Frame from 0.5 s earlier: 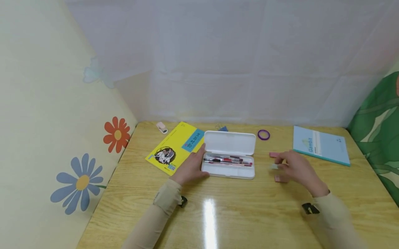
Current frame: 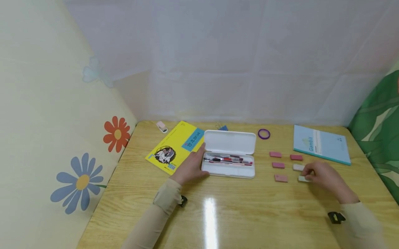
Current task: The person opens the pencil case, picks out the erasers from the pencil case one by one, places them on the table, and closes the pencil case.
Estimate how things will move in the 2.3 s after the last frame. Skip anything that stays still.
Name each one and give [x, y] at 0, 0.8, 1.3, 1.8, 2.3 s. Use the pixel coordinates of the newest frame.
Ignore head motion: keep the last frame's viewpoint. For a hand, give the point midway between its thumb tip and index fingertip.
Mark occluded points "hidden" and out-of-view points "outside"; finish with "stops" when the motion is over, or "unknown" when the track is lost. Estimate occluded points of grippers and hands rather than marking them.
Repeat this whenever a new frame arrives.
right hand: [288, 175] [288, 177] [271, 162] [239, 139] unknown

